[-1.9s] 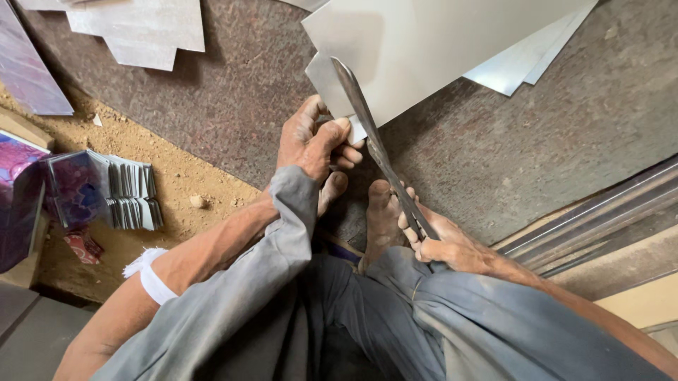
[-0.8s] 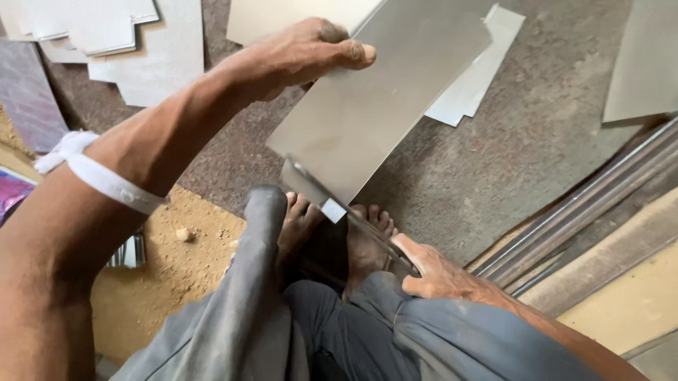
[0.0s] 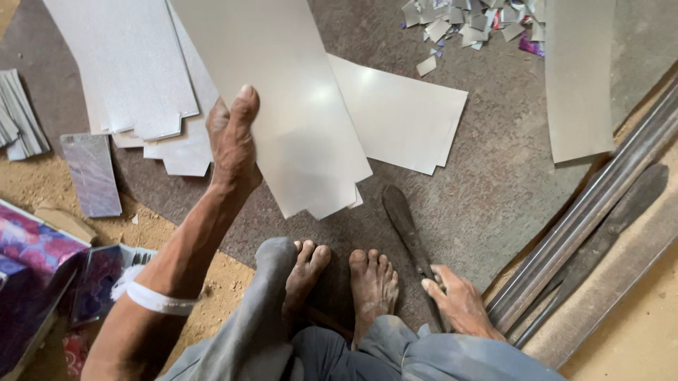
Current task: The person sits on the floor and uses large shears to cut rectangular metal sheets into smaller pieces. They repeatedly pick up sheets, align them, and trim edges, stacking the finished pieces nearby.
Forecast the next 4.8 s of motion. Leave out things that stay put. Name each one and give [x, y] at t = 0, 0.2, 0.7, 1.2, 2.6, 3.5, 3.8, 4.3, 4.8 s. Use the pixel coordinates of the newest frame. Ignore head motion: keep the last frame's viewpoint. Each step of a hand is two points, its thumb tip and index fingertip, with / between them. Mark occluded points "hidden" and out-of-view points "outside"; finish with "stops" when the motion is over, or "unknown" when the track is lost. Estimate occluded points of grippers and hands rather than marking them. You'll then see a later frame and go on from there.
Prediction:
bunch of notched metal sheets: [275, 90] [297, 103] [309, 156] [288, 142] [122, 40] stops
bunch of plain tapered metal sheets: [392, 114] [392, 114] [392, 114] [392, 114] [347, 107] [355, 107] [365, 107] [353, 170] [354, 167]
single curved metal sheet: [579, 69] [579, 69] [579, 69] [579, 69] [614, 28] [359, 135] [366, 141] [352, 171] [351, 169]
left hand: [248, 89]/[250, 109] [269, 111]/[282, 112] [275, 138]/[300, 135] [243, 122]/[263, 133] [271, 92]/[263, 80] [258, 84]/[275, 94] [282, 119]/[285, 113] [248, 179]/[246, 160] [261, 174]/[254, 168]
right hand: [423, 280]/[430, 267] [397, 253]/[393, 227] [358, 237]/[335, 230] [330, 228]/[325, 218] [618, 80]/[609, 89] [463, 124]/[472, 110] [451, 135]/[483, 111] [442, 189]/[449, 179] [439, 185]/[442, 178]

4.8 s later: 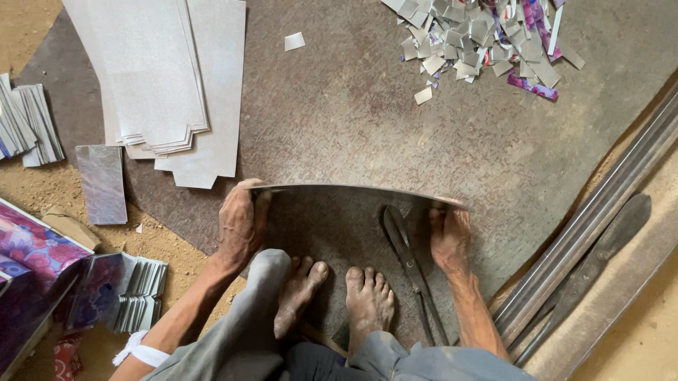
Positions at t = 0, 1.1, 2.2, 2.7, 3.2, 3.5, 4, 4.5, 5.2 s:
large metal shears: [411, 270] [411, 270] [410, 270] [437, 264] [412, 230] [409, 224] [414, 235] [411, 236] [404, 215]
bunch of plain tapered metal sheets: [355, 187] [298, 167] [299, 174] [298, 170] [296, 173] stops
single curved metal sheet: [355, 188] [296, 166] [291, 169] [290, 168] [290, 167] [286, 167] [288, 161] stops
left hand: [267, 191]/[260, 185] [208, 193]/[182, 166] [368, 201]/[378, 203] [368, 196]/[378, 197] [367, 195]/[375, 202] [364, 195]/[375, 201] [367, 183]/[380, 186] [370, 178]/[379, 179] [372, 177]/[380, 180]
right hand: [435, 207]/[439, 201] [382, 208]/[389, 181] [416, 322]/[437, 309] [437, 312]/[442, 311] [424, 282]/[430, 279] [421, 282]/[427, 279] [426, 306]/[427, 309] [426, 328]/[421, 295] [412, 326]/[411, 307]

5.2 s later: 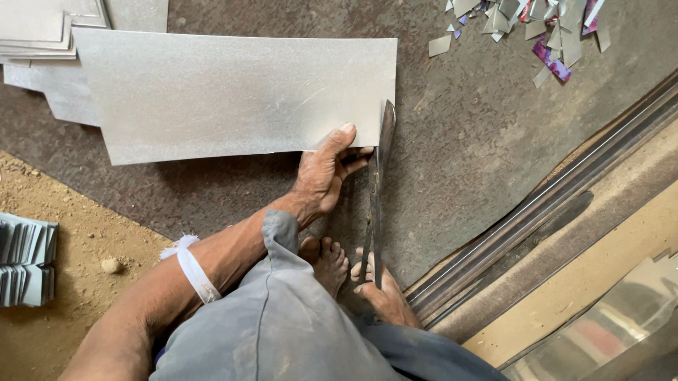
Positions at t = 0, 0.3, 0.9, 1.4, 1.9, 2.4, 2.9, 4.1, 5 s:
large metal shears: [379, 185] [382, 182] [378, 182] [380, 177] [377, 176] [378, 208] [378, 231] [368, 230] [375, 197]
bunch of plain tapered metal sheets: [242, 95] [242, 94] [240, 97] [237, 100] [238, 100] [242, 87] [302, 57] [306, 52] [316, 80]
single curved metal sheet: [242, 95] [242, 94] [240, 97] [237, 100] [238, 100] [242, 87] [302, 57] [306, 52] [316, 80]
left hand: [348, 129]/[354, 132] [348, 129]/[355, 130] [345, 131]/[354, 134] [345, 134]/[355, 137] [343, 135]/[354, 136] [351, 126]/[360, 135] [317, 146]/[317, 153] [318, 153]/[317, 139] [330, 153]/[333, 145]
right hand: [359, 286]/[359, 262] [375, 284]/[377, 244] [367, 284]/[359, 272] [369, 272]/[362, 246] [360, 265]/[361, 264] [375, 296]/[371, 262] [357, 278]/[364, 270] [362, 278]/[368, 282] [372, 288]/[370, 252]

